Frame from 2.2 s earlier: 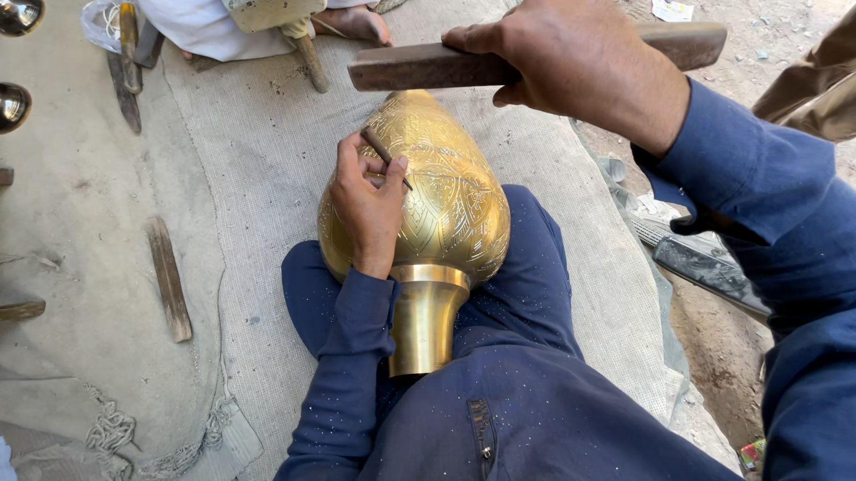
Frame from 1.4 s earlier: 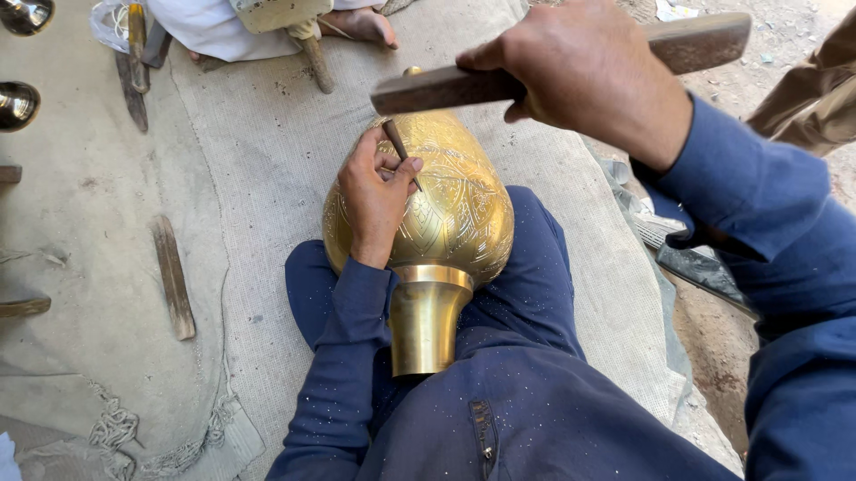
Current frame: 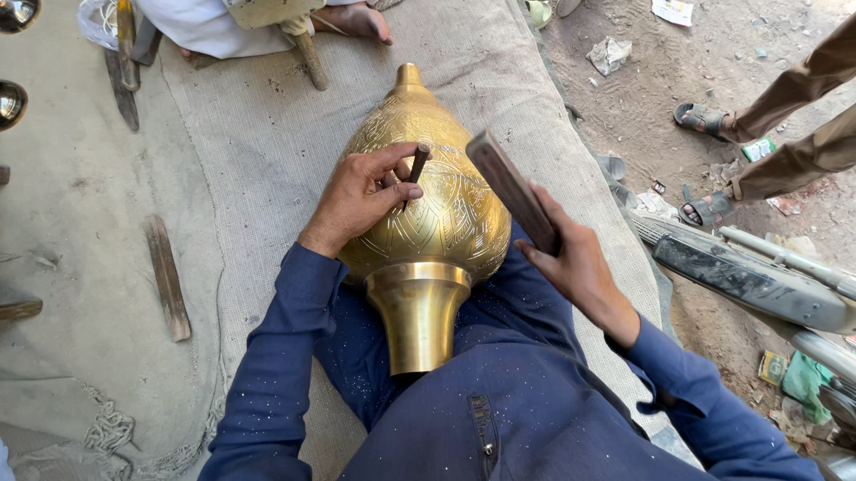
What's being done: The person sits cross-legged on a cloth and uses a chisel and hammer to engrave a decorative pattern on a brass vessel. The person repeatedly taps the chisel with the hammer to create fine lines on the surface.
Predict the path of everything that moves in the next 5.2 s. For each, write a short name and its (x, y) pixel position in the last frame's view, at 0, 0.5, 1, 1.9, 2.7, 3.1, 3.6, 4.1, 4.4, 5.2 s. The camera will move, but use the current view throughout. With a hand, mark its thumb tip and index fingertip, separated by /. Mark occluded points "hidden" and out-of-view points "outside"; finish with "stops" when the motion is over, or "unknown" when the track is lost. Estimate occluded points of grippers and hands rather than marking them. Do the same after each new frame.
small metal chisel: (416, 171) (420, 176) (424, 182) (418, 174) (426, 185) (427, 190) (418, 179) (425, 183) (427, 184) (416, 180)
wooden bar mallet: (535, 220) (557, 171) (552, 207) (555, 181) (553, 213) (555, 208) (566, 177) (552, 202) (550, 214) (541, 218)
left hand: (421, 193)/(421, 144) (423, 196)/(428, 151) (423, 204)/(433, 161) (423, 194)/(423, 150) (425, 206)/(437, 165) (426, 209)/(438, 169) (423, 199)/(426, 154) (428, 203)/(436, 157) (427, 205)/(434, 162) (426, 200)/(428, 159)
right hand: (516, 246)/(534, 175) (527, 198)/(558, 125) (530, 235)/(529, 170) (522, 207)/(561, 134) (530, 237)/(536, 174) (532, 232)/(556, 163) (532, 206)/(570, 135) (531, 227)/(537, 161) (526, 234)/(543, 167) (525, 241)/(543, 174)

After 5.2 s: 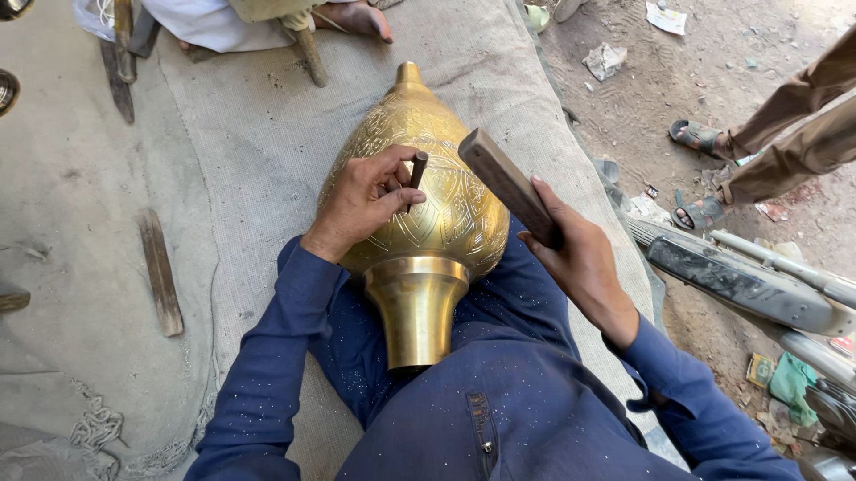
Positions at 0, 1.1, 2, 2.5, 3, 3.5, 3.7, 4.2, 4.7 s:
small metal chisel: (415, 178) (428, 192) (420, 187) (427, 195) (428, 202) (416, 183) (420, 187) (427, 195) (428, 202)
wooden bar mallet: (538, 218) (551, 216) (550, 201) (548, 217) (561, 218) (557, 200) (553, 201) (549, 216) (561, 217)
left hand: (424, 197)/(427, 156) (428, 215)/(436, 172) (426, 204)/(430, 163) (430, 214)/(436, 169) (428, 219)/(440, 180) (425, 201)/(423, 161) (426, 206)/(428, 167) (428, 214)/(433, 170) (429, 221)/(437, 183)
right hand: (521, 240)/(540, 174) (523, 243)/(545, 178) (532, 228)/(530, 169) (530, 243)/(540, 182) (532, 248)/(569, 182) (524, 230)/(552, 159) (536, 227)/(530, 164) (522, 248)/(543, 178) (531, 245)/(566, 178)

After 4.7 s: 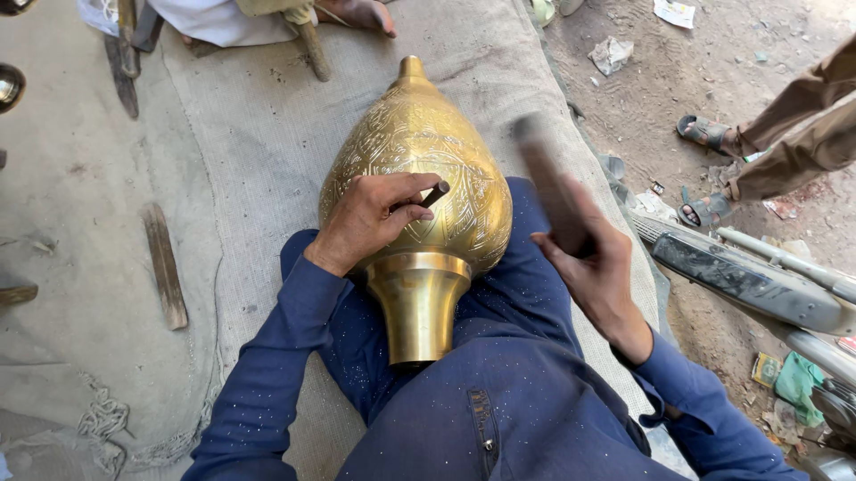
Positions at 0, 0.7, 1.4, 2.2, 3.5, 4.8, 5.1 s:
wooden bar mallet: (564, 214) (554, 202) (551, 224) (560, 198) (549, 231) (559, 224) (574, 222)
left hand: (431, 217)/(439, 179) (432, 206)/(434, 165) (431, 216)/(439, 177) (430, 206)/(426, 167) (433, 222)/(439, 192) (432, 217)/(427, 184) (434, 219)/(433, 186)
right hand: (534, 241)/(570, 174) (540, 227)/(535, 171) (539, 245)/(537, 189) (525, 223)/(545, 156) (527, 252)/(544, 193) (532, 251)/(575, 179) (533, 241)/(588, 162)

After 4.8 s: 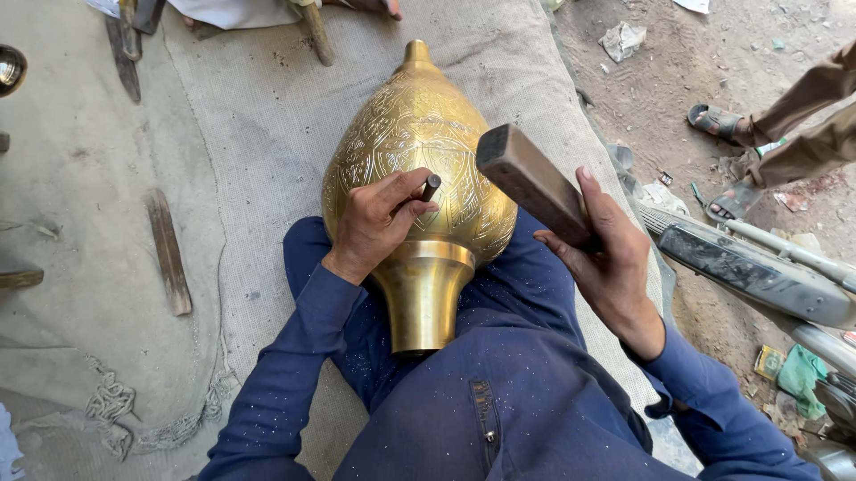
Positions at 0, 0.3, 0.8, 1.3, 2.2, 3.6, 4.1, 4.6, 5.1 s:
wooden bar mallet: (564, 214) (580, 211) (567, 227) (560, 204) (545, 214) (566, 190) (535, 199) (535, 193) (524, 199)
right hand: (536, 241)/(582, 168) (538, 230)/(596, 150) (537, 255)/(582, 185) (536, 232)/(536, 164) (525, 239)/(530, 164) (523, 224)/(505, 150) (508, 232)/(509, 151) (507, 228)/(517, 138) (501, 226)/(524, 137)

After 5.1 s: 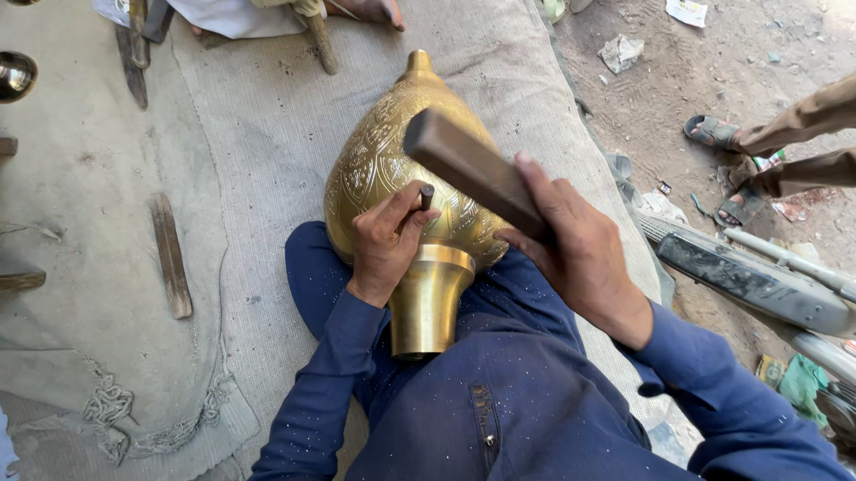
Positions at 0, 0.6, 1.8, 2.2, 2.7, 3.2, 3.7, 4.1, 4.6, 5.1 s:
small metal chisel: (425, 200) (426, 215) (414, 154) (416, 160) (415, 166) (409, 163) (416, 162) (416, 166) (414, 171) (408, 164)
wooden bar mallet: (524, 206) (536, 230) (561, 86) (583, 111) (574, 111) (584, 130) (535, 97) (581, 116) (556, 116) (575, 132)
left hand: (437, 211)/(425, 182) (436, 219)/(426, 204) (428, 163)/(404, 124) (430, 167)/(406, 133) (431, 172)/(406, 138) (427, 169)/(400, 132) (431, 172)/(408, 134) (433, 175)/(411, 139) (430, 179)/(407, 150) (425, 172)/(399, 138)
right hand: (502, 232)/(524, 145) (509, 255)/(498, 190) (518, 122)/(479, 50) (532, 143)/(478, 85) (515, 143)/(468, 84) (532, 156)/(498, 91) (509, 126)/(478, 40) (525, 150)/(482, 88) (510, 150)/(468, 74) (535, 150)/(501, 83)

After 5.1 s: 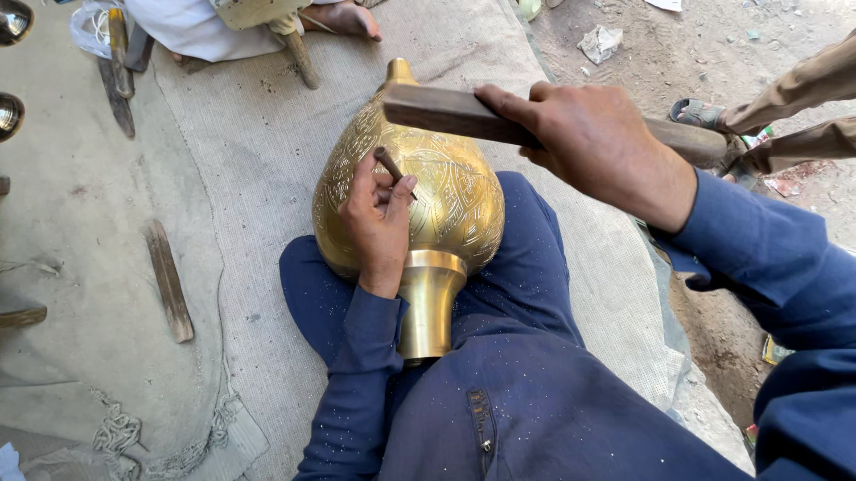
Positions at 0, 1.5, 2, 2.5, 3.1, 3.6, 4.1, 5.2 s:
small metal chisel: (395, 171) (405, 180) (402, 174) (402, 178) (402, 178) (403, 181) stops
wooden bar mallet: (555, 127) (570, 139) (572, 141) (573, 132) (512, 118) (512, 124) (559, 149) (579, 144)
left hand: (412, 178)/(384, 146) (422, 186)/(401, 164) (417, 185)/(392, 146) (420, 184)/(393, 147) (419, 186)/(390, 153) stops
right hand: (518, 148)/(478, 85) (526, 178)/(471, 116) (525, 160)/(486, 117) (525, 169)/(466, 110) (494, 164)/(459, 60) (497, 170)/(461, 70) (526, 169)/(489, 110) (529, 182)/(477, 121)

